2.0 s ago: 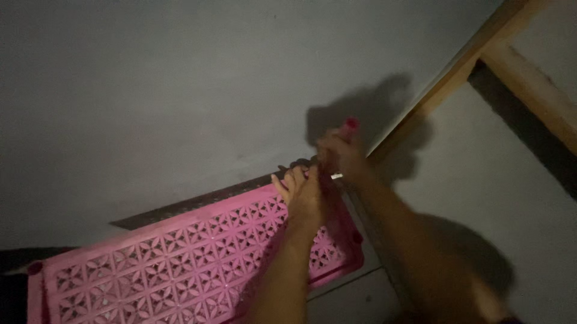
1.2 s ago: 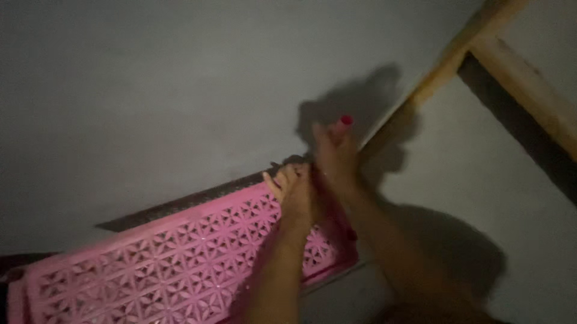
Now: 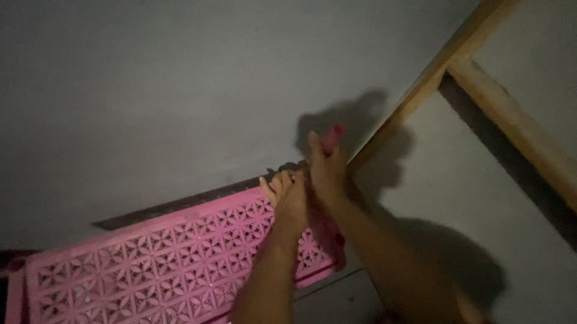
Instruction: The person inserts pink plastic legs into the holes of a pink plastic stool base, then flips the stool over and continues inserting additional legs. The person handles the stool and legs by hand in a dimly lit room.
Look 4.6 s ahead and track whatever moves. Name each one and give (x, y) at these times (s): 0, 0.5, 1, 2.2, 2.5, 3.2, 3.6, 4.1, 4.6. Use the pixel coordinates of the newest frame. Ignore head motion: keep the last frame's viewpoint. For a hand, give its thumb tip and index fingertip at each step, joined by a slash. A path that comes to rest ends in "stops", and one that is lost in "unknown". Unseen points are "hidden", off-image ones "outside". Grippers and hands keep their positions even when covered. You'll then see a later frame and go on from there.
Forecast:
pink plastic leg tube: (325, 151) (324, 152) (351, 111) hidden hidden hidden hidden hidden hidden
left hand: (304, 206)/(301, 171) (299, 191)/(292, 169) (299, 189)/(289, 166) unknown
right hand: (316, 134)/(317, 150) (309, 148)/(317, 155) (327, 106)/(329, 116) unknown

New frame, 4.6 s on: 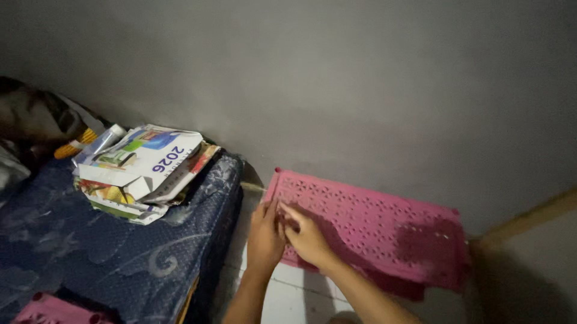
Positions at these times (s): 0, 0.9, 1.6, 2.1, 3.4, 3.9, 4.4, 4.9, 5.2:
pink perforated plastic panel: (365, 229) (356, 232) (347, 235) (339, 233) (376, 229) (375, 234) (364, 227) (361, 221) (361, 221)
left hand: (280, 222)/(277, 201) (271, 216)/(285, 215) (278, 220)/(286, 215) (277, 226)/(281, 219) (252, 270)/(252, 262) (277, 204)/(273, 187) (292, 183)/(297, 181) stops
right hand: (286, 225)/(278, 196) (267, 219)/(272, 209) (272, 226)/(273, 218) (273, 222)/(265, 218) (309, 241)/(311, 225) (310, 222)/(310, 205) (281, 174)/(293, 170) (284, 176)/(294, 174) (284, 176)/(295, 175)

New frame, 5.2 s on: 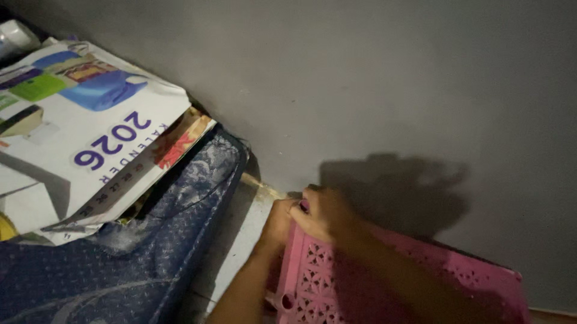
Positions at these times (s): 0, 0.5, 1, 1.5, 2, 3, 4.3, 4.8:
pink perforated plastic panel: (401, 293) (397, 286) (392, 278) (397, 283) outside outside (426, 303) (429, 300)
left hand: (303, 208)/(311, 206) (300, 199)/(306, 204) (294, 204)/(304, 210) (310, 214)/(310, 212) (265, 261)/(270, 252) outside outside outside
right hand: (294, 209)/(309, 205) (296, 216)/(298, 206) (291, 211)/(311, 196) (298, 210)/(319, 204) (340, 267)/(352, 228) outside outside outside

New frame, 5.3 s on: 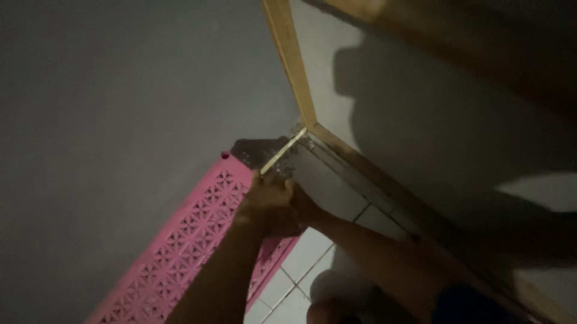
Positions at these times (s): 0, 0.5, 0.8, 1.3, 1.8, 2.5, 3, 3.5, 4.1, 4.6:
pink perforated plastic panel: (188, 268) (191, 264) (182, 275) (133, 321) (151, 282) (189, 262) (199, 264) (213, 263) (230, 258) (180, 250)
left hand: (298, 225)/(284, 182) (300, 214)/(296, 182) (288, 219)/(264, 182) (235, 301)/(224, 291) (208, 226)/(200, 221) (238, 182)/(224, 195) (237, 181)/(227, 193) (238, 184)/(227, 182) (247, 190)/(233, 196) (216, 158)/(206, 150)
right hand: (272, 207)/(269, 193) (276, 206)/(276, 190) (286, 209)/(278, 194) (279, 232)/(270, 222) (259, 200)/(267, 173) (245, 178)/(239, 186) (251, 182)/(242, 182) (244, 190)/(244, 192) (245, 193)/(244, 189) (257, 194)/(255, 183)

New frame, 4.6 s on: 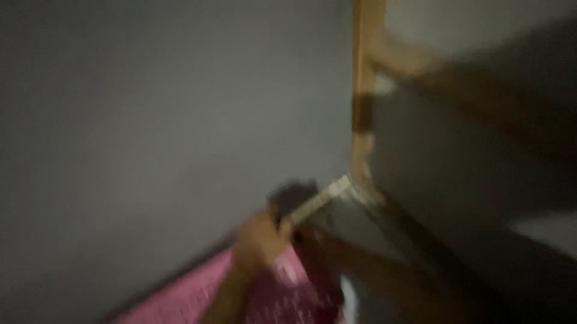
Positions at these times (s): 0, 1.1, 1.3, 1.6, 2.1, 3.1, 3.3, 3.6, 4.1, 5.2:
pink perforated plastic panel: (234, 302) (209, 312) (199, 318) (219, 304) (212, 316) outside outside outside outside outside
left hand: (282, 217)/(271, 210) outside outside outside outside outside outside outside outside outside
right hand: (301, 253)/(299, 242) (286, 226)/(300, 226) (294, 215)/(307, 216) (303, 204)/(317, 203) (267, 233)/(286, 208) outside outside outside outside outside

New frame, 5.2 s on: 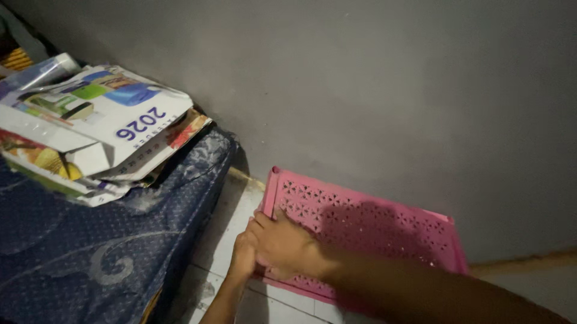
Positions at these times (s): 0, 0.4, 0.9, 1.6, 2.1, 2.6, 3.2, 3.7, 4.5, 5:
pink perforated plastic panel: (361, 236) (362, 243) (380, 234) (261, 269) outside outside outside outside hidden hidden
left hand: (254, 227)/(266, 230) (249, 213)/(269, 216) (290, 202)/(289, 201) (58, 293)/(78, 281) outside outside outside outside (255, 239)/(247, 235) (271, 195)/(260, 192)
right hand: (275, 266)/(261, 234) (265, 276)/(256, 236) (403, 221)/(409, 204) (409, 207)/(406, 198) (167, 266)/(165, 239) (60, 303)/(33, 273) (63, 320)/(46, 279) (303, 231)/(303, 194) (432, 243)/(434, 214) (431, 243)/(437, 218)

